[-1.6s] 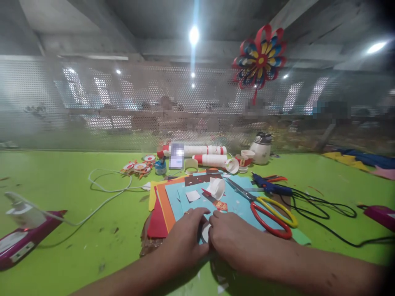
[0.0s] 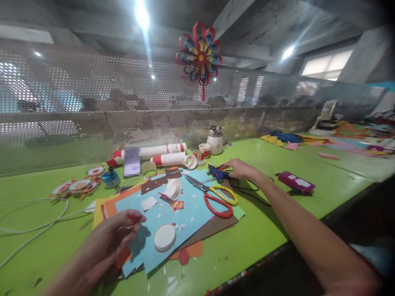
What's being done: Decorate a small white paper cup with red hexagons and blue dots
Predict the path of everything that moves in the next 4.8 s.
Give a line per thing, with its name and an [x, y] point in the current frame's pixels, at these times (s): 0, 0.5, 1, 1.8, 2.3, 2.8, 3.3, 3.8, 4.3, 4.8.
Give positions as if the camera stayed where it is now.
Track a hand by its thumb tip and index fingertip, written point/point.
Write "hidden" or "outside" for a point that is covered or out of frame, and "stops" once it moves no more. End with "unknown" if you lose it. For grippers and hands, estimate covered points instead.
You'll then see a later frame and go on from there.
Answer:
blue hot glue gun: [218, 173] [217, 173] [233, 149] [211, 180] [189, 212] stops
left hand: [140, 221]/[139, 216] [152, 224]/[151, 224] [161, 250]/[154, 221] [166, 248]/[159, 227] [169, 247]/[163, 231] [168, 249]/[163, 236] stops
right hand: [221, 171]/[220, 165] [220, 175]/[219, 170] [229, 154]/[228, 157] unknown

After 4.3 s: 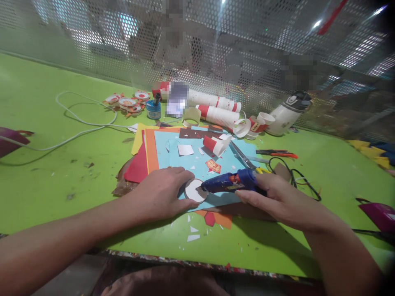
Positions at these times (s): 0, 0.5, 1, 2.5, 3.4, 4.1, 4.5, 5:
blue hot glue gun: [233, 182] [233, 180] [235, 184] [249, 182] [234, 192] [235, 183] [239, 187] [244, 190]
right hand: [236, 192]/[248, 201] [234, 190]/[243, 199] [236, 193]/[241, 200] [252, 195]/[248, 200] [238, 206]/[239, 206] [238, 194]/[232, 194] [245, 198]/[248, 201] [251, 200]/[253, 204]

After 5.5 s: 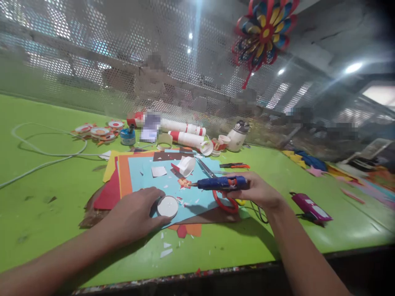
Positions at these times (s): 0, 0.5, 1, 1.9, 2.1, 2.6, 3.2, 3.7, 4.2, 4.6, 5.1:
red paper hexagon: hidden hidden hidden [155, 188] [161, 190] [174, 189] [172, 198] [170, 199] [170, 201] [169, 203] [169, 204]
blue hot glue gun: [225, 183] [240, 165] [236, 170] stops
left hand: [169, 213]/[163, 205] [170, 213]/[164, 202] [171, 214]/[167, 202] [155, 161]/[175, 171] [162, 162]/[180, 172] [170, 178]/[173, 177] [170, 215]/[170, 200] [171, 211]/[168, 195] [171, 211]/[169, 197] stops
right hand: [227, 196]/[221, 186] [240, 166]/[241, 161] [235, 165]/[234, 164] [173, 186]/[170, 189] [169, 188]/[169, 193] [177, 186]/[178, 193] [175, 196]/[178, 202] [175, 197]/[177, 204] [176, 198]/[176, 204] [177, 199]/[179, 204] [171, 206]/[175, 208]

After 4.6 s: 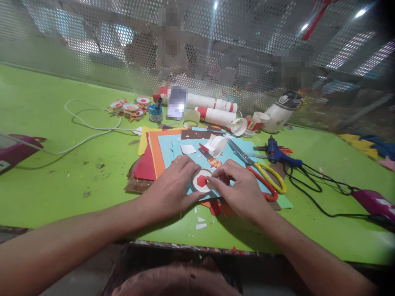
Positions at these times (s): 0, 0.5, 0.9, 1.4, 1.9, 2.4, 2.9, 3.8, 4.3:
red paper hexagon: [201, 181] [201, 182] [202, 182] [202, 182] [203, 183] [203, 180] [210, 184] stops
left hand: [204, 190]/[201, 178] [201, 189]/[200, 177] [201, 190]/[200, 179] [200, 190]/[198, 180] [200, 193]/[198, 182] [204, 190]/[201, 178] [207, 195]/[209, 173] [208, 197]/[210, 179] [209, 197]/[209, 178]
right hand: [210, 178]/[213, 184] [204, 184]/[207, 186] [203, 184]/[207, 189] [205, 185]/[208, 189] [209, 185]/[206, 189] [216, 182]/[209, 179] [210, 176]/[210, 179] [208, 181]/[211, 187] [219, 171]/[220, 190]

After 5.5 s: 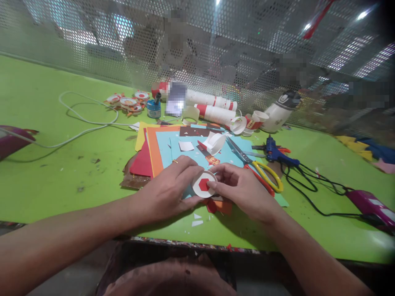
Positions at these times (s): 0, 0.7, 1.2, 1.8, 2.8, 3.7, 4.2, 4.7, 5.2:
left hand: [205, 195]/[207, 178] [207, 195]/[206, 183] [205, 195]/[206, 178] [204, 194]/[203, 177] [206, 196]/[203, 177] [204, 192]/[202, 172] [204, 191]/[203, 173] stops
right hand: [206, 184]/[207, 179] [201, 184]/[209, 185] [208, 175]/[204, 181] [201, 184]/[202, 163] [214, 167]/[208, 164] [211, 172]/[210, 179] [211, 176]/[210, 180] [203, 182]/[210, 181] [204, 182]/[208, 181]

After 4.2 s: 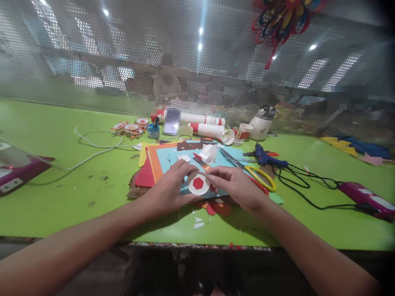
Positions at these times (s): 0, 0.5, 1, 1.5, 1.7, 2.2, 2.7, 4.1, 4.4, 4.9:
left hand: [202, 194]/[199, 178] [204, 198]/[201, 179] [205, 198]/[200, 180] [199, 192]/[199, 175] [200, 194]/[199, 178] [203, 196]/[199, 181] [205, 198]/[202, 180] [204, 201]/[202, 181] [202, 198]/[203, 180] [198, 188]/[201, 167]
right hand: [205, 177]/[206, 183] [199, 184]/[206, 184] [200, 183]/[204, 184] [210, 170]/[207, 174] [202, 178]/[201, 181] [199, 184]/[204, 186] [201, 183]/[206, 185] [208, 174]/[209, 178] [207, 181]/[206, 183] [208, 180]/[207, 182]

